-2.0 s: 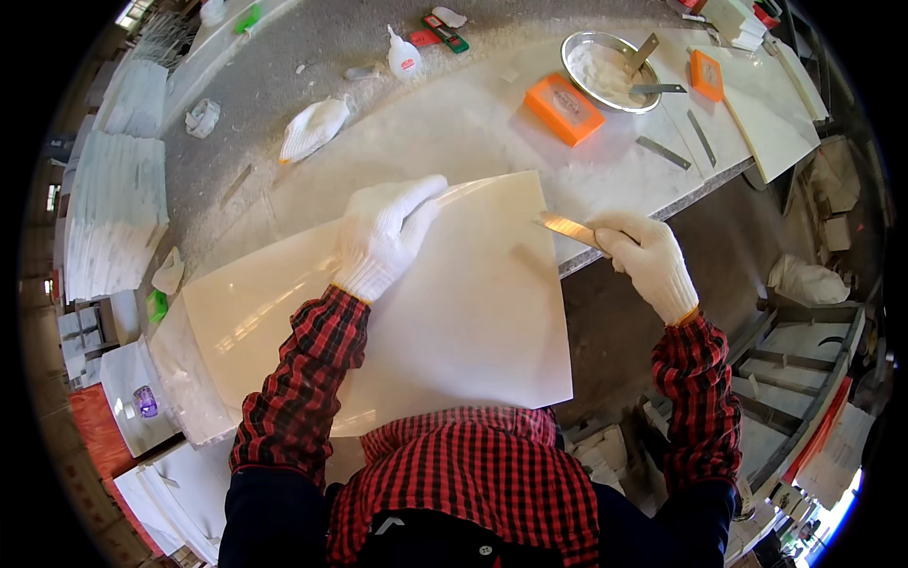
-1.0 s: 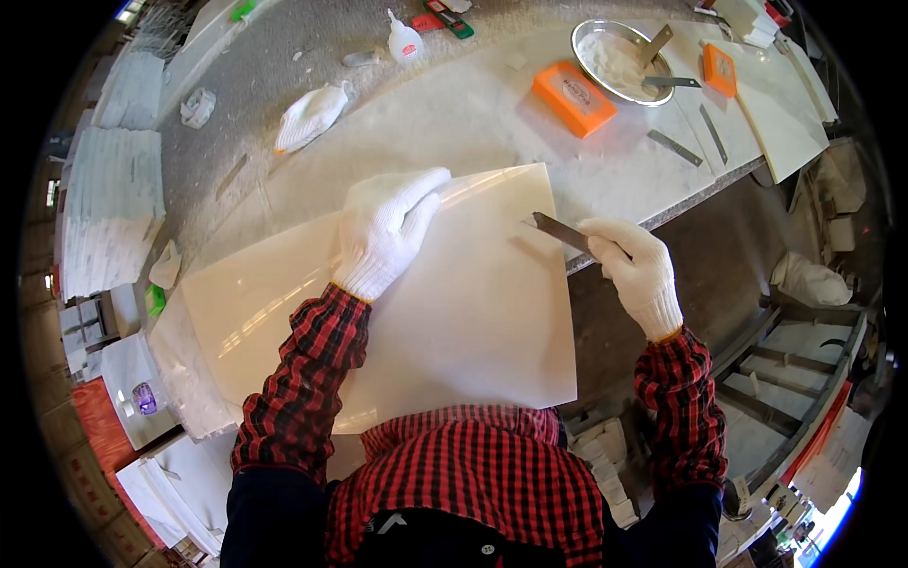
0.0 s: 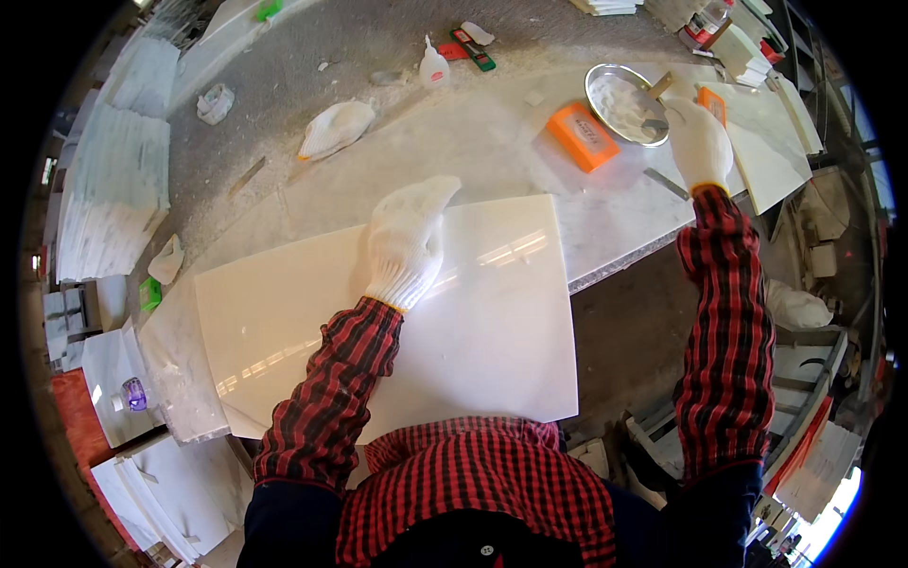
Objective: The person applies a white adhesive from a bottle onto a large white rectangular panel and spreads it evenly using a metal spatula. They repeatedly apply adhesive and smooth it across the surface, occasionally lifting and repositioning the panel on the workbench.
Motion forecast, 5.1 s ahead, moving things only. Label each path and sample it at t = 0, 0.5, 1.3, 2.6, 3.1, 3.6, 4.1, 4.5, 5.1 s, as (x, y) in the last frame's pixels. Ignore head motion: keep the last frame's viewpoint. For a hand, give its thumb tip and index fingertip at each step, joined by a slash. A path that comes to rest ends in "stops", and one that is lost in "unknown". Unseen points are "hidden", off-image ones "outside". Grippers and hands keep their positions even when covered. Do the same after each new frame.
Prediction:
angled-tip metal scraper blade: (589, 252) (582, 264) (557, 274) hidden (504, 297) (504, 291) (543, 327) (571, 297) (565, 301)
small white adhesive bottle: (433, 67) (433, 67) (433, 67) (433, 67) (433, 67) (433, 67) (416, 72) (423, 214) (471, 264)
left hand: (435, 214)/(454, 185) (436, 211)/(453, 183) (435, 208)/(448, 190) (428, 202)/(437, 181) (430, 199)/(435, 176) (419, 113)/(391, 88) (425, 79)/(412, 76) (416, 236)/(406, 220) (456, 265)/(436, 277)
right hand: (670, 111)/(667, 102) (616, 275)/(607, 256) (579, 303)/(577, 279) (594, 301)/(599, 281) (528, 317)/(523, 297) (520, 314)/(523, 290) (548, 345)/(551, 324) (575, 325)/(584, 306) (571, 324)/(579, 304)

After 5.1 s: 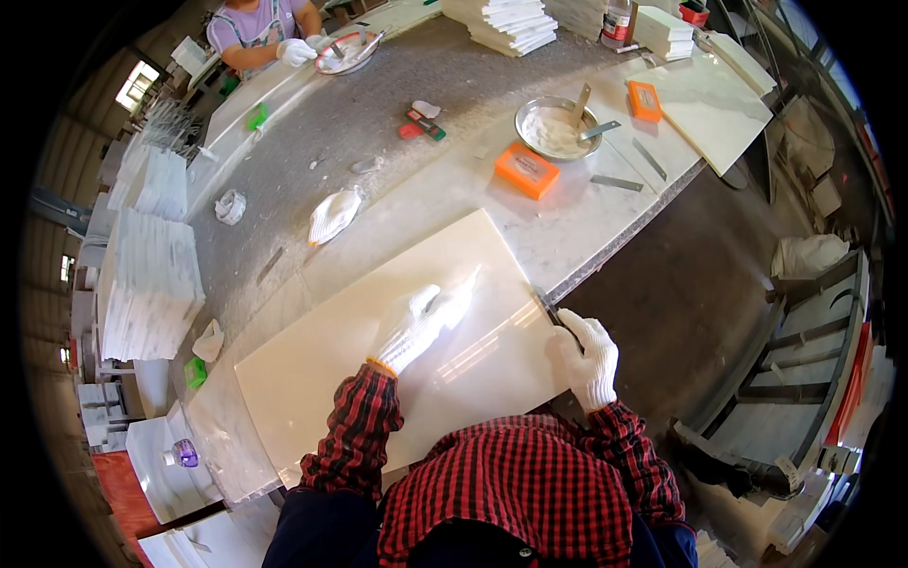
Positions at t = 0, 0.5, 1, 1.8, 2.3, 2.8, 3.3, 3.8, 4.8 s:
angled-tip metal scraper blade: (552, 314) (554, 315) (553, 316) (555, 315) (568, 311) (596, 202) (561, 142) (573, 152) (563, 226)
small white adhesive bottle: (458, 298) (460, 295) (460, 295) (371, 156) (389, 157) stops
left hand: (451, 304)/(437, 318) (453, 300)/(439, 316) (452, 300)/(436, 316) (378, 161)/(362, 158) (390, 173)/(369, 152) (403, 264)/(389, 240) (404, 264)/(398, 245) (403, 264)/(396, 247) (408, 261)/(398, 239)
right hand: (562, 333)/(566, 313) (561, 333)/(565, 314) (561, 333)/(565, 314) (565, 333)/(569, 315) (575, 327)/(581, 308) (623, 205)/(610, 200) (575, 132)/(567, 133) (593, 149)/(579, 147) (587, 233)/(580, 220)

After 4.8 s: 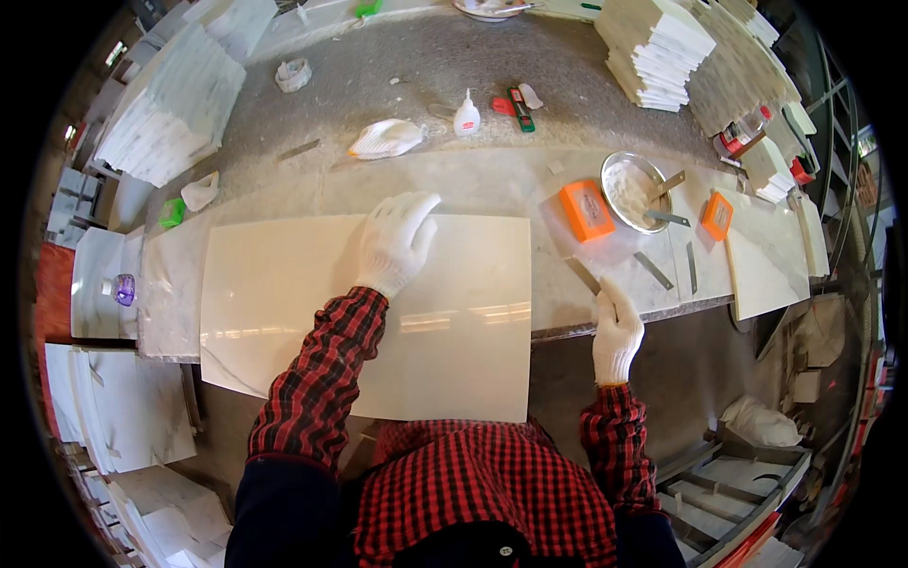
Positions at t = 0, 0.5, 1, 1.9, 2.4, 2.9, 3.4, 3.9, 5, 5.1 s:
angled-tip metal scraper blade: (586, 277) (584, 244) (581, 244) (580, 243) (580, 244) (578, 243) (591, 249) (512, 266) (495, 257) (495, 259)
left hand: (432, 224)/(435, 199) (476, 302)/(492, 254) (475, 302)/(489, 254) (486, 316)/(488, 250) (486, 309)/(491, 247) (476, 260)/(466, 213) (420, 226)/(401, 184) (491, 257)/(494, 251) (470, 284)/(486, 247) (467, 285)/(483, 248)
right hand: (603, 297)/(603, 281) (597, 263)/(599, 246) (596, 264)/(599, 247) (596, 263)/(598, 247) (596, 263)/(597, 247) (594, 263)/(596, 246) (603, 264)/(604, 247) (527, 270)/(524, 253) (516, 259)/(503, 244) (518, 260)/(504, 248)

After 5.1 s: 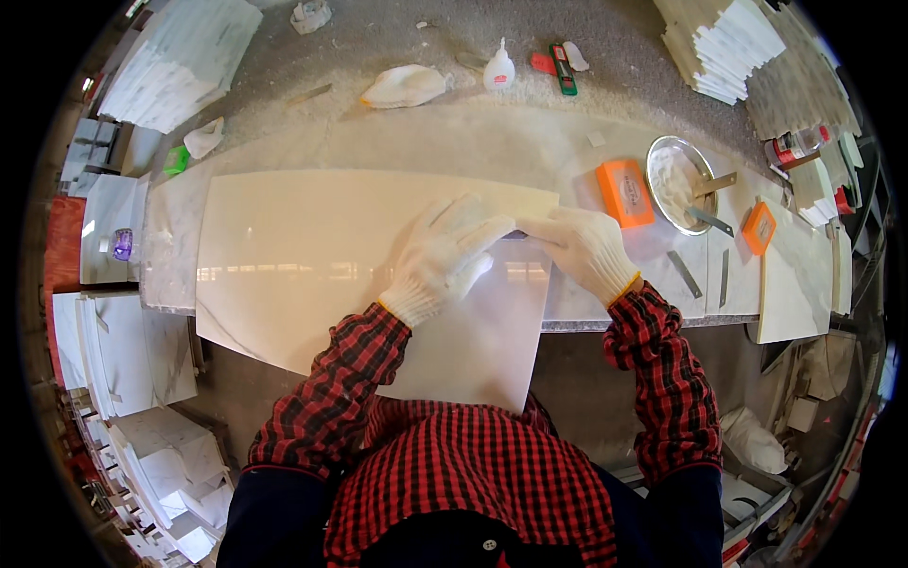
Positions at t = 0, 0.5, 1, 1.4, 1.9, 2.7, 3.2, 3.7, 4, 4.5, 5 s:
angled-tip metal scraper blade: (515, 234) (520, 246) (515, 261) (560, 279) (511, 303) (550, 342) (548, 336) (552, 342) (549, 347) (563, 329) (573, 370)
flat metal scraper blade: (685, 274) (685, 274) (685, 274) (685, 274) (685, 274) (668, 281) (662, 297) (590, 337) (568, 344) (665, 274) (671, 276)
left hand: (481, 260)/(504, 223) (484, 258)/(510, 236) (483, 254)/(504, 223) (476, 246)/(469, 209) (506, 339)/(510, 322) (545, 366)/(547, 380) (539, 355)/(549, 371) (541, 371)/(533, 384) (542, 372)/(532, 387) (554, 362)/(562, 368) (537, 397)/(532, 410)
right hand: (541, 239)/(527, 223) (541, 256)/(525, 229) (534, 278)/(528, 249) (556, 319)/(560, 279) (498, 350)/(517, 300) (666, 308)/(674, 291) (657, 321)/(668, 304) (594, 358)/(598, 339) (573, 366)/(581, 348) (662, 294)/(672, 285) (577, 381)/(565, 367)

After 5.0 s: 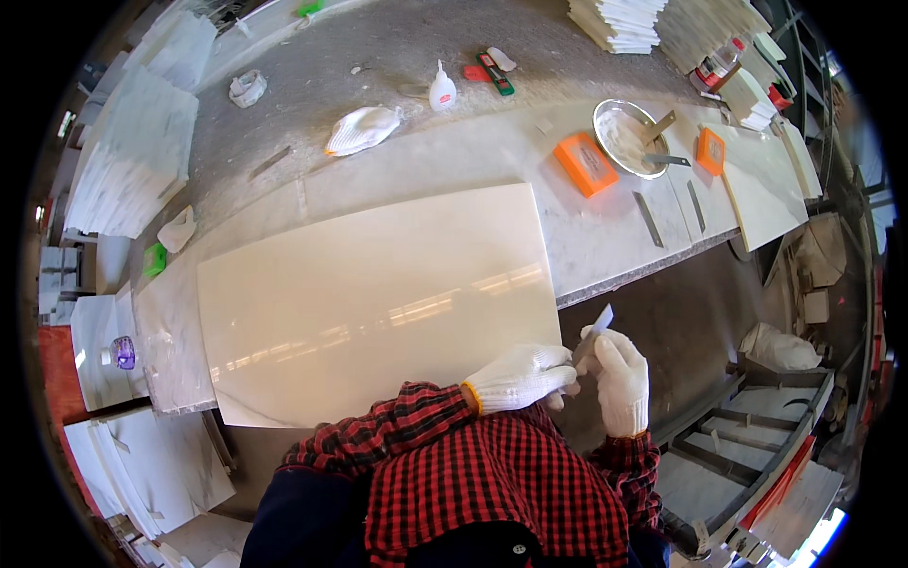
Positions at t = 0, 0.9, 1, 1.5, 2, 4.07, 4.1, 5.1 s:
angled-tip metal scraper blade: (594, 332) (591, 318) (589, 316) (578, 314) (579, 314) (523, 254) (527, 251) (569, 310)
left hand: (572, 368)/(572, 383) (488, 241)/(493, 193) (460, 216)/(457, 166) (472, 259)/(475, 169) (519, 219)/(525, 164) (468, 197)/(457, 183) (468, 198)/(456, 183) (464, 252)/(472, 165)
right hand: (602, 340)/(586, 333) (584, 329)/(570, 331) (581, 329)/(569, 332) (571, 325)/(562, 323) (570, 326)/(563, 323) (527, 284)/(541, 248) (529, 283)/(543, 248) (555, 335)/(574, 315)

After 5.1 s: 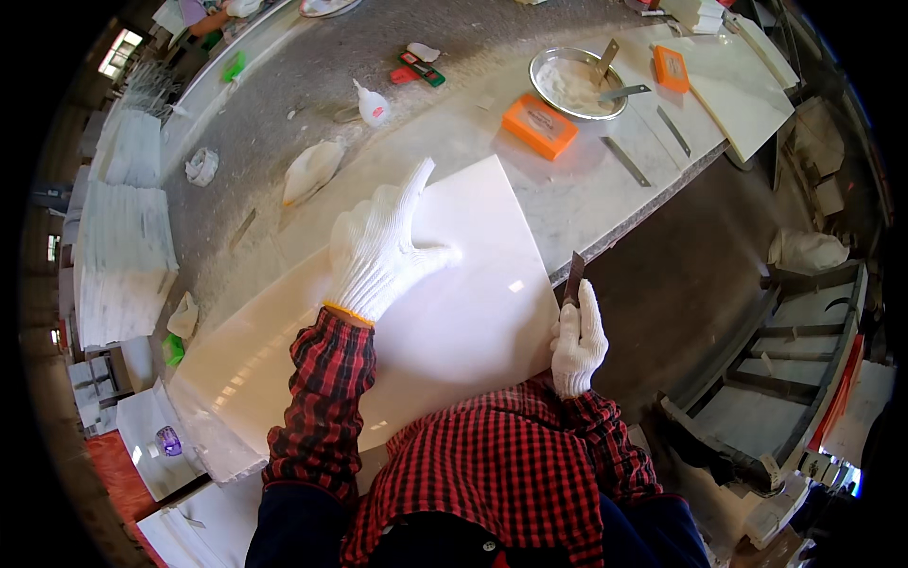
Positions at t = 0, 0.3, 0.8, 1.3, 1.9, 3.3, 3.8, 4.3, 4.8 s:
large white rectangular panel: (383, 315) (387, 310) (381, 319) (381, 316) (387, 312) (386, 323) (394, 333) (386, 347) (386, 347)
angled-tip metal scraper blade: (573, 280) (570, 284) (548, 268) (468, 259) (592, 268) (600, 266) (646, 285) (608, 132) hidden
left hand: (442, 257)/(422, 169) (475, 239)/(468, 157) (445, 157)/(445, 138) (435, 154)/(446, 142) (489, 186)/(471, 152) (401, 416)/(387, 386) (385, 410)/(375, 383) (430, 401)/(418, 380) (576, 404)/(573, 391)
right hand: (565, 309)/(580, 284) (567, 314)/(578, 287) (551, 303)/(561, 269) (503, 291)/(485, 253) (588, 292)/(596, 277) (595, 291)/(601, 273) (646, 310)/(648, 292) (628, 140)/(619, 130) (572, 82)/(569, 76)

